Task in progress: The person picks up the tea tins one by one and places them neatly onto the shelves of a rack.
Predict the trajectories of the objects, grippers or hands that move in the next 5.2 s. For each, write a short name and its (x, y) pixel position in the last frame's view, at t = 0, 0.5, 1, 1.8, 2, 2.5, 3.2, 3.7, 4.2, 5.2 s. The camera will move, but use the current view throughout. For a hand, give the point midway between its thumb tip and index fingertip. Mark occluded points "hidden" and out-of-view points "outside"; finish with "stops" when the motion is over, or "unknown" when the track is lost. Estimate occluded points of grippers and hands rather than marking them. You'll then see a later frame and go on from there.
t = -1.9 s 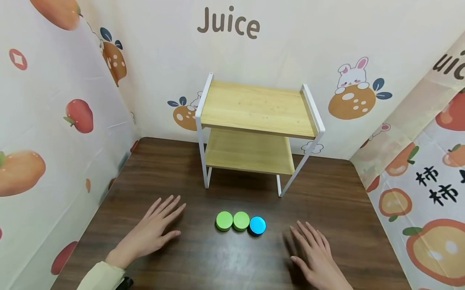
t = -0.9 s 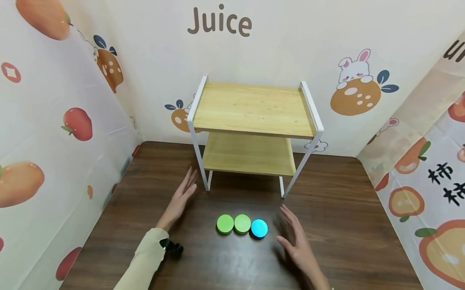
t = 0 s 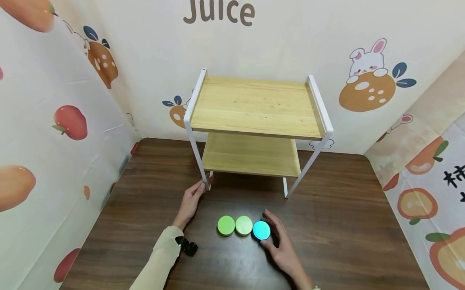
blue round tea tin: (262, 230) (262, 230) (261, 232) (261, 233) (260, 233) (260, 233) (261, 233) (262, 230) (262, 225) (252, 217)
right hand: (264, 229) (263, 230) (260, 233) (260, 235) (259, 235) (259, 235) (260, 235) (261, 232) (261, 227) (251, 218)

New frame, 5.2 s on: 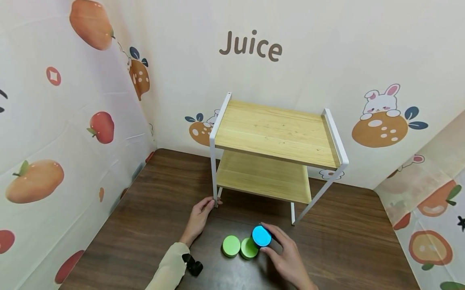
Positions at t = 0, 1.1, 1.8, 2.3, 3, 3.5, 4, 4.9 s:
blue round tea tin: (262, 237) (248, 217) (239, 200) (239, 189) (235, 161) (233, 143) (233, 134) (234, 132)
right hand: (261, 238) (246, 219) (237, 201) (237, 189) (234, 160) (231, 143) (231, 132) (232, 130)

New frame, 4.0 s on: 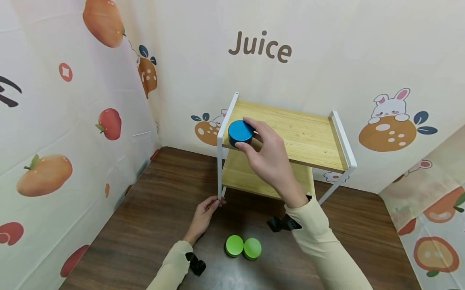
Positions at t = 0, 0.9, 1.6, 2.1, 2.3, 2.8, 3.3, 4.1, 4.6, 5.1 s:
right hand: (239, 132) (240, 130) (239, 128) (248, 130) (252, 140) (266, 179) (269, 220) (255, 240) (252, 244) (254, 246)

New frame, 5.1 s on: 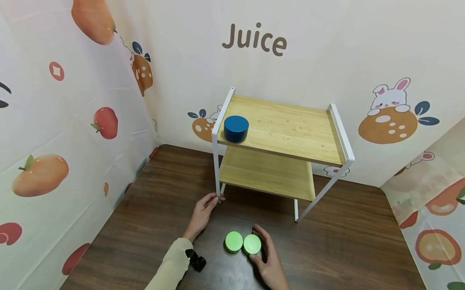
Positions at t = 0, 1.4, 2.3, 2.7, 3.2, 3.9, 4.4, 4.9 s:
green round tea tin: (252, 244) (252, 245) (253, 247) (254, 246) (255, 244) (255, 240) (256, 235) (257, 231)
right hand: (253, 242) (249, 245) (250, 248) (251, 247) (253, 246) (253, 242) (254, 237) (255, 232)

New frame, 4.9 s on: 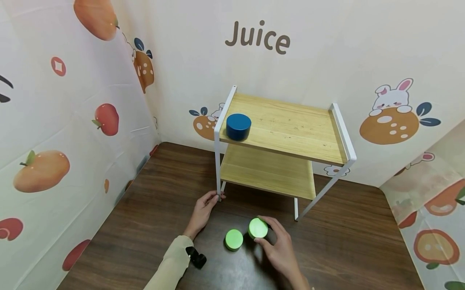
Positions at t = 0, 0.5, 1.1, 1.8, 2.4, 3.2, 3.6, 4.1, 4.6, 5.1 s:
green round tea tin: (258, 229) (261, 222) (262, 213) (267, 198) (268, 185) (274, 168) (276, 159) (284, 139) (283, 134) (284, 134)
right hand: (256, 230) (258, 223) (260, 213) (265, 198) (267, 186) (273, 170) (274, 160) (282, 138) (284, 132) (283, 131)

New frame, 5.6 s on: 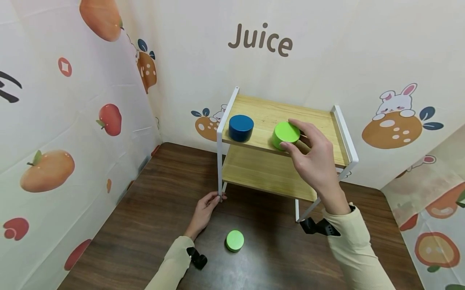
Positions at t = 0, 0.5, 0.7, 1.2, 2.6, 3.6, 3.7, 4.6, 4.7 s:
right hand: (286, 132) (284, 132) (284, 132) (285, 132) (283, 189) (240, 234) (238, 235) (233, 241) (232, 241)

